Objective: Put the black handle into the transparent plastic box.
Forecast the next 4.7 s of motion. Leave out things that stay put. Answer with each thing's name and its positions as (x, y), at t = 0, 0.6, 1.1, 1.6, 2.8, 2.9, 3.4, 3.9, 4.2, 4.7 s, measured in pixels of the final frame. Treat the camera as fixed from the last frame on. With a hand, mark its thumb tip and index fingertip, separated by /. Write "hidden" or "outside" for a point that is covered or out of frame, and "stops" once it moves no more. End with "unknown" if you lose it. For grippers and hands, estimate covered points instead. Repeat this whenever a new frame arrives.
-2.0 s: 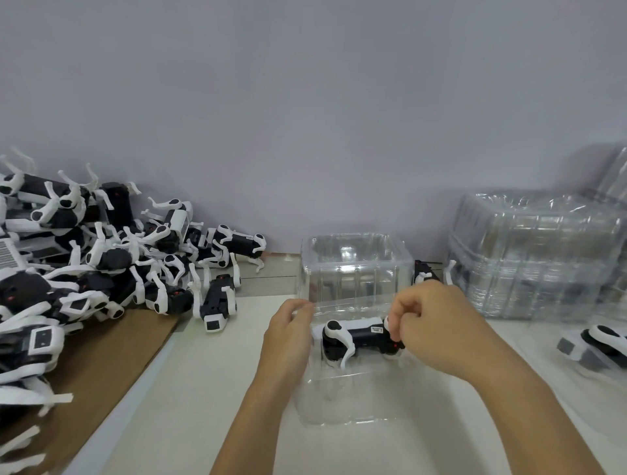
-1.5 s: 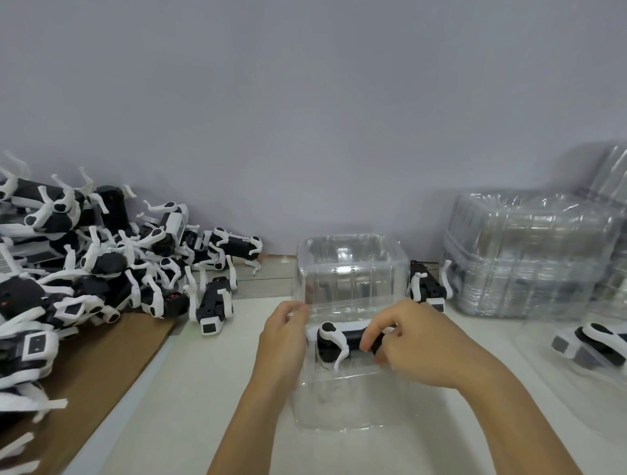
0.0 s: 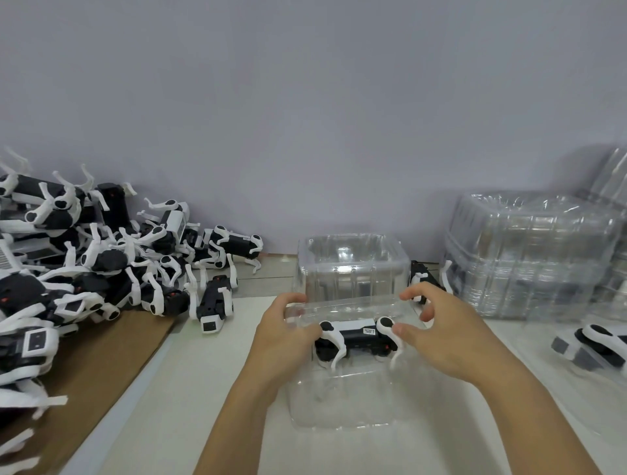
black and white robot dog toy: (358, 340) (365, 338) (359, 315) (308, 247) (316, 250) (320, 252) (356, 273) (357, 274) (344, 264) (308, 245)
clear plastic tray: (353, 368) (360, 369) (351, 344) (291, 248) (302, 254) (305, 255) (341, 275) (341, 276) (326, 266) (284, 251)
left hand: (317, 324)/(311, 294) (400, 384)/(369, 313) (384, 346)/(368, 300) (245, 247)/(300, 253) (259, 251)/(312, 256) (266, 250)/(317, 257) (306, 267)/(346, 270) (313, 265)/(347, 271) (287, 253)/(332, 259) (237, 249)/(305, 250)
right hand: (386, 322)/(394, 295) (389, 313)/(395, 289) (462, 268)/(454, 253) (335, 280)/(335, 266) (342, 292)/(342, 281) (352, 274)/(348, 268) (375, 246)/(376, 226) (375, 248)/(377, 230) (375, 245)/(376, 215) (375, 257)/(365, 240)

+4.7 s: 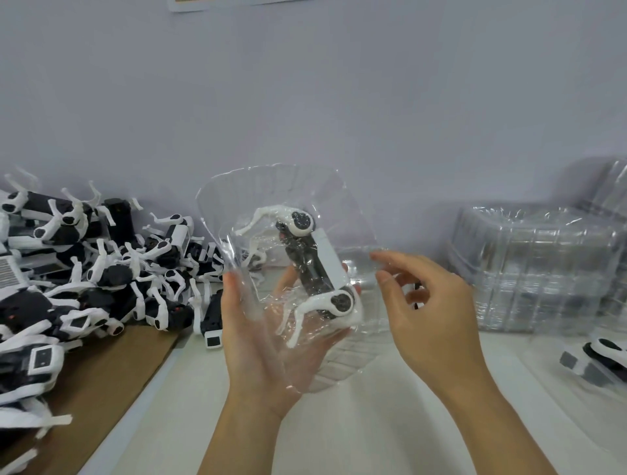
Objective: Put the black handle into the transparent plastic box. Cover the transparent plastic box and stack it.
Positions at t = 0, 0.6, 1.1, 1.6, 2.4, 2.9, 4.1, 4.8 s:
black and white robot dog toy: (313, 262) (344, 271) (395, 359) (407, 355) outside stops
clear plastic tray: (292, 274) (356, 282) (395, 391) (407, 385) outside stops
thick stack of clear plastic trays: (358, 283) (358, 283) (358, 283) (358, 283) (358, 283) (363, 288) (342, 282) (347, 283)
left hand: (243, 267)/(309, 265) (385, 319)/(341, 267) (440, 422)/(400, 304) (344, 320)/(338, 350) (332, 298)/(338, 287) (364, 298)/(361, 280) (357, 304)/(322, 253) (370, 316)/(325, 257)
right hand: (379, 272)/(369, 256) (457, 244)/(415, 245) (400, 324)/(395, 303) (414, 308)/(408, 290) (444, 326)/(441, 314) (444, 319)/(440, 295) (363, 293)/(358, 285) (375, 297)/(367, 292)

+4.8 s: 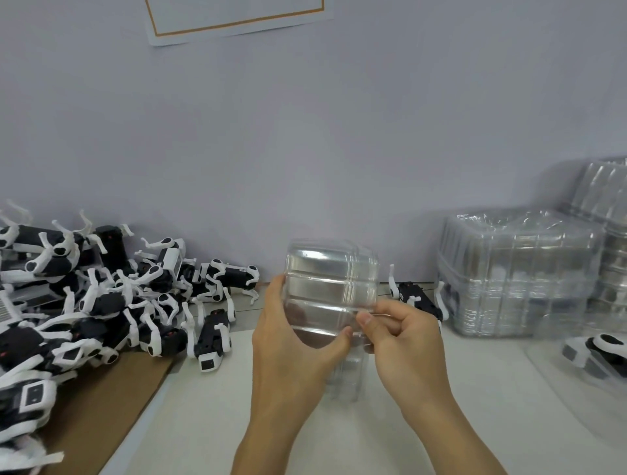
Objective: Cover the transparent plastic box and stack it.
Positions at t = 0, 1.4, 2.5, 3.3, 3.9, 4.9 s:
thick stack of clear plastic trays: (331, 302) (394, 296) (387, 287) (334, 333) (421, 271) (295, 267)
thin stack of clear plastic trays: hidden (276, 300) (316, 297) stops
clear plastic tray: hidden hidden hidden hidden (325, 318) (331, 412)
left hand: (356, 334)/(308, 278) (306, 336)/(248, 268) (291, 319)/(313, 311) (345, 304)/(318, 283) (295, 356)/(281, 329) (260, 303)/(283, 301)
right hand: (361, 313)/(353, 308) (439, 280)/(431, 279) (424, 266)/(421, 277) (363, 298)/(359, 298) (473, 259)/(467, 249) (351, 303)/(350, 275)

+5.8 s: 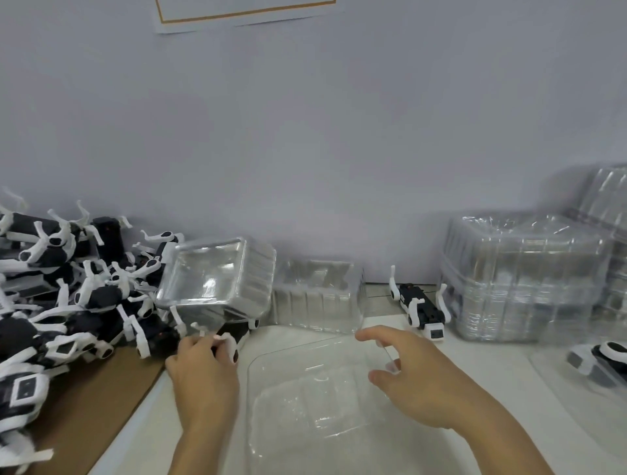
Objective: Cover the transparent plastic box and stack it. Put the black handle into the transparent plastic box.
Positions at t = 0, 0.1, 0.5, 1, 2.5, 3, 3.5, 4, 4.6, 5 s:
clear plastic tray: (328, 406) (329, 407) (335, 403) (340, 406) (340, 406) (346, 407) (362, 406) (369, 411) (355, 411) (345, 405)
black and white robot dog toy: (227, 339) (233, 333) (217, 325) (276, 300) (364, 296) (398, 273) (420, 270) (402, 274) (392, 281) (382, 289)
left hand: (220, 345)/(225, 347) (216, 327)/(226, 340) (197, 300)/(182, 329) (254, 297)/(273, 304) (313, 269)/(323, 281) (293, 366)/(298, 355) (318, 357)/(283, 361) (336, 370)/(321, 304) (292, 347)/(288, 328) (270, 369)/(252, 348)
right hand: (366, 366)/(349, 330) (367, 366)/(350, 330) (378, 365)/(356, 329) (362, 345)/(368, 288) (356, 315)/(367, 286) (384, 296)/(393, 284) (405, 288)/(413, 282) (391, 293)/(399, 281) (378, 301)/(383, 288) (363, 310)/(371, 297)

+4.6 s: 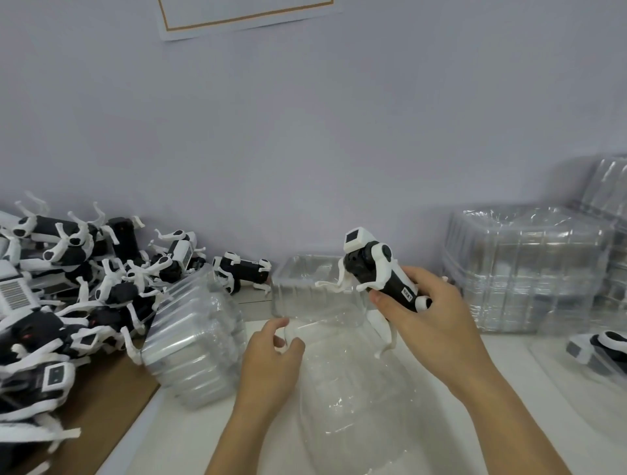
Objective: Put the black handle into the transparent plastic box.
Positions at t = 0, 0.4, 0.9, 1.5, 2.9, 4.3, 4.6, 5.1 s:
clear plastic tray: (355, 397) (345, 390) (346, 400) (351, 393) (335, 398) (341, 396) (342, 396) (338, 391)
black and white robot dog toy: (382, 272) (367, 280) (362, 300) (354, 312) (340, 356) (342, 363) (344, 364) (340, 360)
left hand: (297, 338)/(292, 321) (276, 358)/(258, 339) (285, 358)/(285, 354) (298, 362)/(301, 324) (295, 330)/(303, 332) (309, 337)/(295, 327) (311, 338)/(296, 327) (313, 340)/(293, 327)
right hand: (375, 293)/(380, 281) (361, 302)/(369, 289) (356, 318)/(363, 293) (353, 332)/(351, 305) (341, 361)/(329, 324) (353, 355)/(348, 323) (370, 355)/(383, 354) (372, 345)/(394, 358)

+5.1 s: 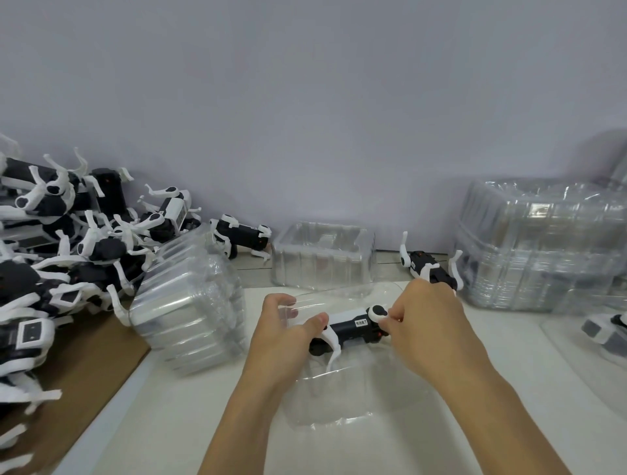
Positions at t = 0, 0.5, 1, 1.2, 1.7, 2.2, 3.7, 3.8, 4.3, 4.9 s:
clear plastic tray: (351, 360) (352, 361) (352, 361) (354, 361) (362, 363) (348, 331) (302, 241) (302, 243) (315, 257) (341, 271)
black and white robot dog toy: (350, 330) (333, 335) (330, 335) (330, 335) (359, 329) (348, 305) (315, 242) (316, 243) (333, 253) (359, 263)
left hand: (321, 308)/(299, 294) (295, 288)/(299, 296) (297, 297)/(298, 293) (307, 299)/(306, 273) (395, 378)/(366, 305) (380, 334)/(353, 285) (257, 248)/(316, 263) (257, 250)/(316, 261) (272, 256)/(325, 256) (311, 267)/(349, 265)
right hand: (384, 316)/(411, 329) (310, 317)/(303, 305) (326, 316)/(305, 308) (338, 314)/(304, 305) (401, 284)/(373, 266) (454, 250)/(434, 232) (333, 291)/(326, 277) (335, 289)/(329, 276) (356, 234)/(359, 228) (370, 230)/(372, 220)

